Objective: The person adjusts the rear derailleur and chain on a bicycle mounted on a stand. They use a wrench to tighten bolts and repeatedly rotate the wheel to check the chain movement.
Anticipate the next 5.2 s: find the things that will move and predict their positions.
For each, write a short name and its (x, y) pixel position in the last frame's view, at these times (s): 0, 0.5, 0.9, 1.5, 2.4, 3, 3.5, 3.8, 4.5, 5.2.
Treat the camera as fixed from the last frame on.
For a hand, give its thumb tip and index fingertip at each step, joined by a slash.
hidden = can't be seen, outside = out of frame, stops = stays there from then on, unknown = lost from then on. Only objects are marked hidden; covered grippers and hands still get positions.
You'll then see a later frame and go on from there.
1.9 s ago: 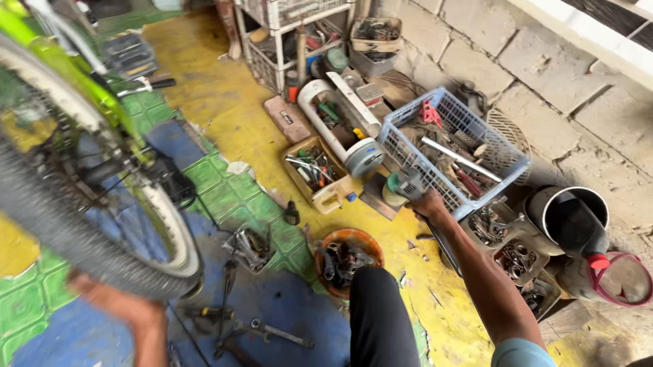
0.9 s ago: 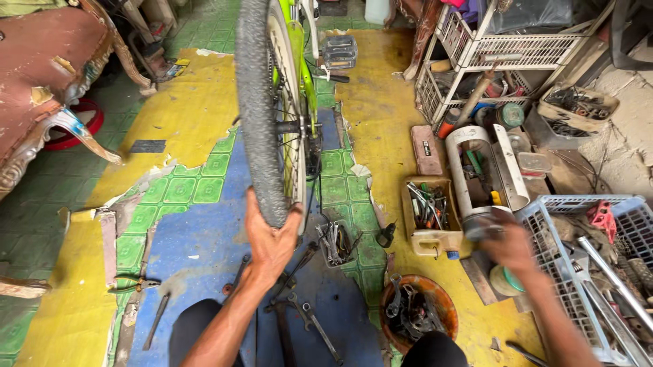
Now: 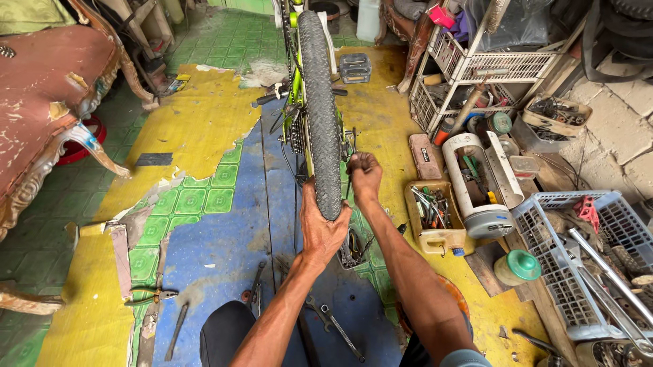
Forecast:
lime green bicycle: (316, 112) (316, 112) (317, 114) (315, 111) (317, 130) (314, 125) (315, 125) (318, 123) (310, 128) (312, 126)
large silver adjustable wrench: (604, 298) (604, 298) (604, 298) (604, 298) (604, 298) (601, 283) (598, 292) (544, 282) (449, 197) (442, 161)
left hand: (343, 202)/(324, 176) (345, 201)/(325, 181) (344, 202)/(324, 181) (346, 201)/(324, 182) (321, 209)/(287, 182) (336, 199)/(316, 181) (379, 197)/(354, 176) (347, 163)/(342, 150) (329, 187)/(324, 187) (356, 181)/(352, 170)
right hand: (349, 150)/(349, 151) (344, 156)/(349, 155) (341, 156)/(348, 155) (349, 157)/(349, 157) (597, 262)/(608, 253) (580, 278)/(601, 296) (586, 289)/(592, 295) (532, 274)/(533, 271) (422, 176)/(433, 176) (411, 153)/(422, 150)

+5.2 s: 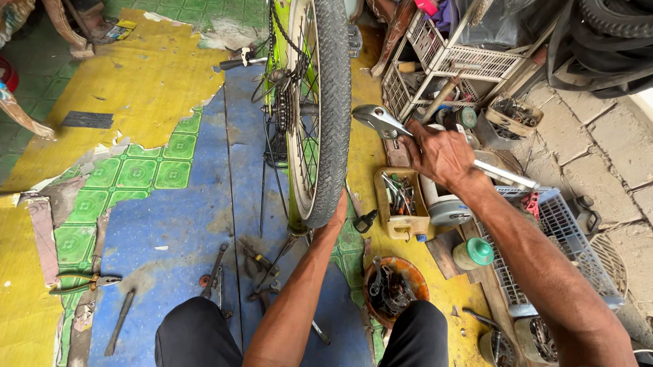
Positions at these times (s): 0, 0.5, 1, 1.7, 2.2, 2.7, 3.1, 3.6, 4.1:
lime green bicycle: (304, 97) (309, 102) (308, 96) (306, 84) (302, 84) (299, 85) (303, 84) stops
large silver adjustable wrench: (439, 149) (459, 130) (470, 153) (412, 142) (384, 134) (377, 133) (362, 136) (372, 132) (386, 131)
left hand: (344, 163)/(338, 151) (348, 160)/(347, 151) (342, 162)/(334, 152) (331, 168)/(334, 163) (331, 172)/(335, 164) (331, 173)/(335, 166) (333, 171)/(336, 164) (332, 174)/(337, 169) (332, 175)/(336, 170)
right hand: (404, 138)/(414, 135) (404, 120)/(410, 132) (415, 142)/(430, 151) (391, 135)/(381, 124) (368, 134)/(362, 128) (356, 134)/(352, 129) (347, 148)/(345, 141) (355, 132)/(355, 130) (378, 137)/(366, 133)

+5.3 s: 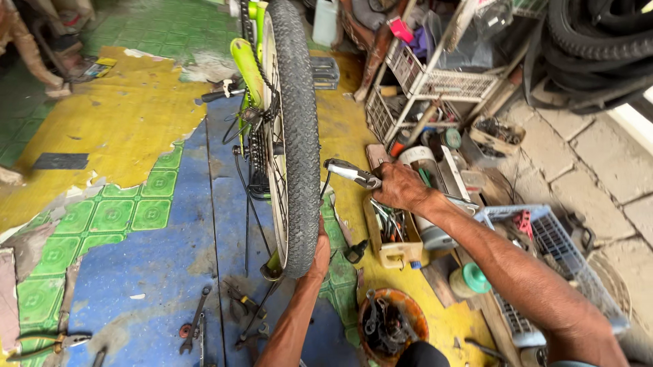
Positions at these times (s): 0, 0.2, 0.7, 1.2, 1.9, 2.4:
large silver adjustable wrench: (396, 187) (400, 190) (367, 176) (458, 257) (391, 272) (353, 275)
left hand: (317, 220)/(312, 200) (320, 215)/(314, 201) (317, 212)/(309, 203) (311, 208)/(313, 201) (314, 205)/(314, 195) (330, 210)/(322, 197)
right hand: (377, 192)/(383, 179) (374, 199)/(385, 187) (350, 175)/(347, 169) (439, 252)/(445, 253) (360, 236)/(361, 232) (328, 208)/(332, 214)

